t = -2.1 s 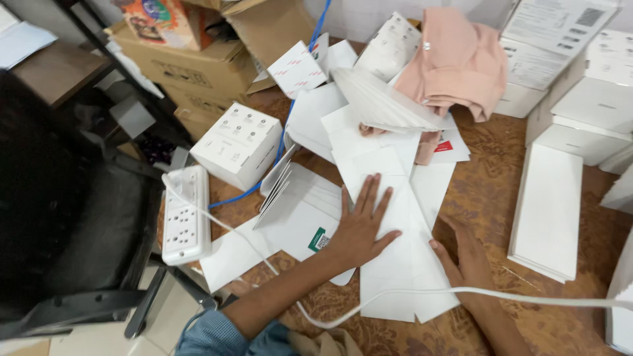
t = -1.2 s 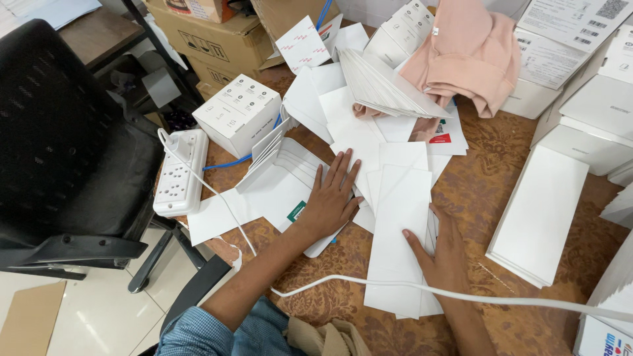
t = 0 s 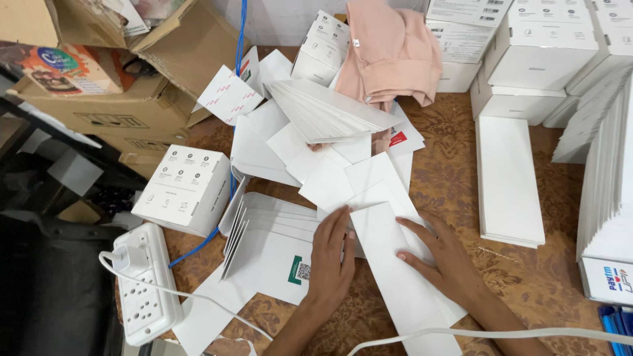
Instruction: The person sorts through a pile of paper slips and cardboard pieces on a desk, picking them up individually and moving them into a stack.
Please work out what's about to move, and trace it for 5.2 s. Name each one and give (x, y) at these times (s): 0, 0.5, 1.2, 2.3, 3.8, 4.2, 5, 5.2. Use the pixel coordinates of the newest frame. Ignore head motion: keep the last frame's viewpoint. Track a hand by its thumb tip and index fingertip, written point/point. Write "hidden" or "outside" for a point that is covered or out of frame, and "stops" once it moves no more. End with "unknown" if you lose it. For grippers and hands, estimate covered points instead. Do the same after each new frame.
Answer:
white paper slip: (404, 279) (402, 287) (433, 229) (500, 174) stops
fanned pile of white paper slips: (326, 112) (326, 112) (326, 112) (326, 112) (312, 144) (326, 186) (300, 172) (304, 172)
left hand: (351, 234)/(346, 210) (374, 259)/(343, 221) (385, 218)/(379, 188) (372, 211)/(376, 197) (391, 279)/(394, 272) (372, 260)/(373, 252) (356, 257)/(358, 250) (357, 259)/(361, 250)
right hand: (399, 255)/(401, 220) (400, 254)/(401, 220) (426, 282)/(471, 232) (461, 187)/(515, 173) (300, 183)/(306, 135) (365, 260)/(348, 213) (318, 224)/(317, 180) (329, 210)/(327, 172)

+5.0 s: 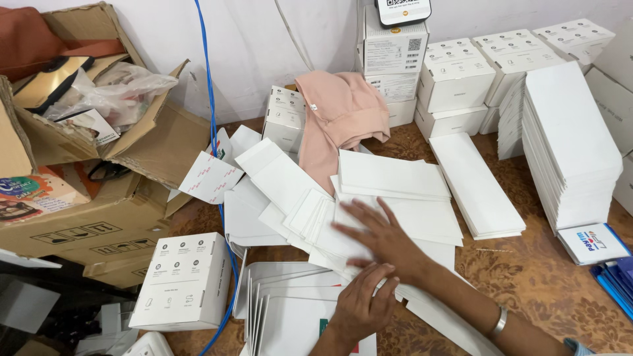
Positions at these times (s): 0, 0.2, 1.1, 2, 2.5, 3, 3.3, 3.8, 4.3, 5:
fanned pile of white paper slips: (316, 220) (318, 219) (324, 224) (333, 221) stops
white paper slip: hidden hidden hidden (462, 268) (496, 256) (505, 182) (492, 175) (491, 176) (500, 167) (500, 167)
white paper slip: (415, 220) (415, 220) (415, 220) (415, 220) (415, 220) (415, 220) (415, 220) (415, 220) (429, 244) (455, 202)
left hand: (391, 286)/(392, 278) (392, 288)/(394, 277) (406, 291)/(407, 285) (403, 271)/(392, 245) (400, 270)/(390, 242) (402, 273)/(393, 247) (403, 275)/(393, 249) (399, 275)/(390, 248) (405, 272)/(393, 246) (406, 276)/(394, 240)
right hand: (346, 264)/(334, 224) (351, 248)/(338, 214) (353, 299)/(329, 278) (447, 325)/(453, 267) (515, 330)/(517, 266) (496, 237)/(523, 214) (467, 211)/(497, 192) (463, 212)/(490, 193) (435, 277)/(433, 220) (463, 237)/(493, 199)

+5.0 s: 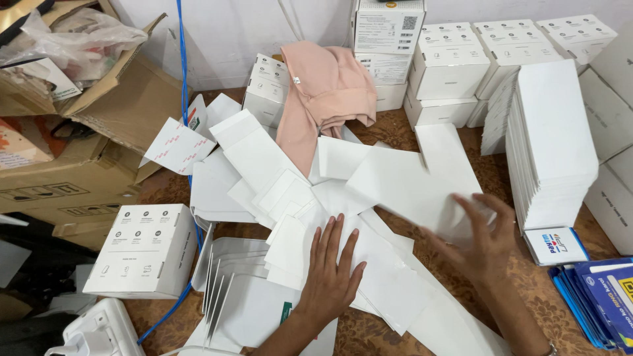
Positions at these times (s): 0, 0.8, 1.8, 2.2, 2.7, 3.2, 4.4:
white paper slip: (415, 196) (450, 177) (459, 179) (459, 179) (459, 179) (459, 179) hidden
thin bunch of white paper slips: (348, 158) (348, 158) (348, 158) (348, 158) (382, 170) (379, 186) (382, 186)
left hand: (363, 264)/(354, 229) (361, 261)/(351, 228) (365, 264)/(353, 231) (362, 264)/(360, 239) (372, 205)/(365, 152) (357, 215)/(355, 169) (375, 214)/(373, 170)
right hand: (423, 231)/(456, 195) (439, 221)/(461, 191) (414, 235)/(416, 206) (404, 249)/(400, 229) (407, 251)/(404, 237) (411, 247)/(409, 234) (442, 190)/(480, 190)

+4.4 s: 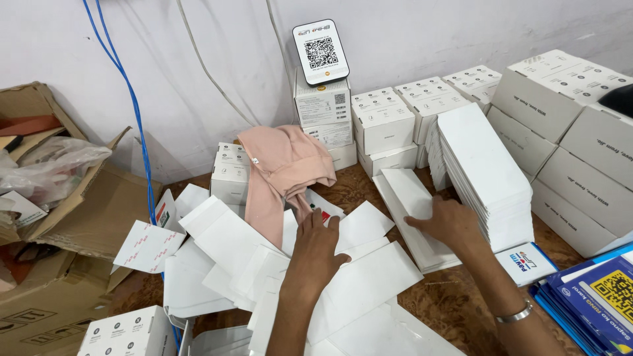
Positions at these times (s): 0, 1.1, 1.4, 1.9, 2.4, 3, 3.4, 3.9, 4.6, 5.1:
thin bunch of white paper slips: (344, 232) (339, 152) (369, 176) (344, 187) (413, 212) (413, 212) (421, 209) (421, 209) (421, 209) hidden
thin bunch of white paper slips: (368, 287) (368, 287) (368, 287) (368, 287) (368, 287) (380, 300) (355, 180) (366, 203) (337, 189) (378, 190)
left hand: (347, 260)/(335, 220) (323, 196)/(314, 182) (348, 208)/(337, 178) (338, 201)/(332, 185) (367, 218)/(346, 194) (391, 282)/(383, 255) (338, 191)/(324, 183) (355, 196)/(347, 189) (315, 193)/(311, 182) (338, 198)/(322, 186)
right hand: (405, 225)/(438, 217) (368, 224)/(383, 175) (376, 206)/(374, 185) (360, 242)/(371, 171) (409, 237)/(433, 208) (399, 229)/(418, 201) (379, 210)/(384, 178) (378, 214)/(376, 201) (355, 245)/(371, 178) (385, 242)/(411, 176)

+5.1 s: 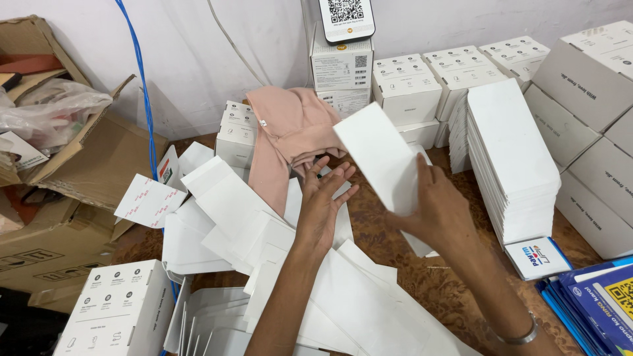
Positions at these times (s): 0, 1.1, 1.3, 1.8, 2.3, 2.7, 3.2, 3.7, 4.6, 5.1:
thin bunch of white paper slips: (386, 170) (420, 196) (417, 197) (411, 204) (409, 205) (393, 220) stops
white paper slip: hidden hidden hidden hidden hidden (331, 297) (311, 255) (347, 197) (316, 182) (426, 175)
left hand: (343, 173)/(327, 159) (349, 175)/(340, 161) (341, 173)/(337, 157) (319, 173)/(315, 154) (281, 164)/(280, 145) (267, 168)/(268, 148) (269, 168)/(266, 148) (334, 185)/(326, 148) (346, 195)/(322, 139) (331, 187)/(289, 142)
right hand: (388, 224)/(426, 157) (405, 216)/(440, 182) (399, 209)/(442, 170) (385, 176)/(411, 159) (386, 176)/(413, 163) (316, 248)/(337, 204) (302, 284)/(320, 211) (341, 223)/(363, 135) (366, 249)/(351, 159) (423, 210)/(464, 185)

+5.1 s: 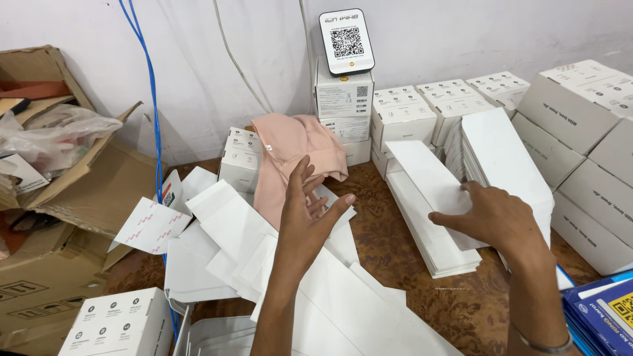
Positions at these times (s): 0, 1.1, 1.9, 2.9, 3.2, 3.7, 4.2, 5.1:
white paper slip: (435, 190) (422, 215) (418, 224) stops
white paper slip: hidden hidden (341, 266) (222, 167) (240, 161) (261, 160) (378, 172) (374, 188)
white paper slip: hidden hidden hidden (332, 288) (327, 280) (362, 215) (394, 170) (379, 191)
left hand: (352, 199)/(308, 158) (345, 197)/(302, 156) (345, 193)/(296, 154) (225, 168)/(236, 167) (240, 171)/(248, 168) (262, 170)/(272, 166) (368, 191)/(373, 172) (377, 188)/(376, 175)
right hand: (434, 224)/(469, 200) (413, 242)/(442, 204) (340, 257)/(333, 219) (322, 337)/(315, 244) (331, 314)/(332, 241) (348, 242)/(369, 167) (373, 206)/(415, 136) (365, 211)/(392, 144)

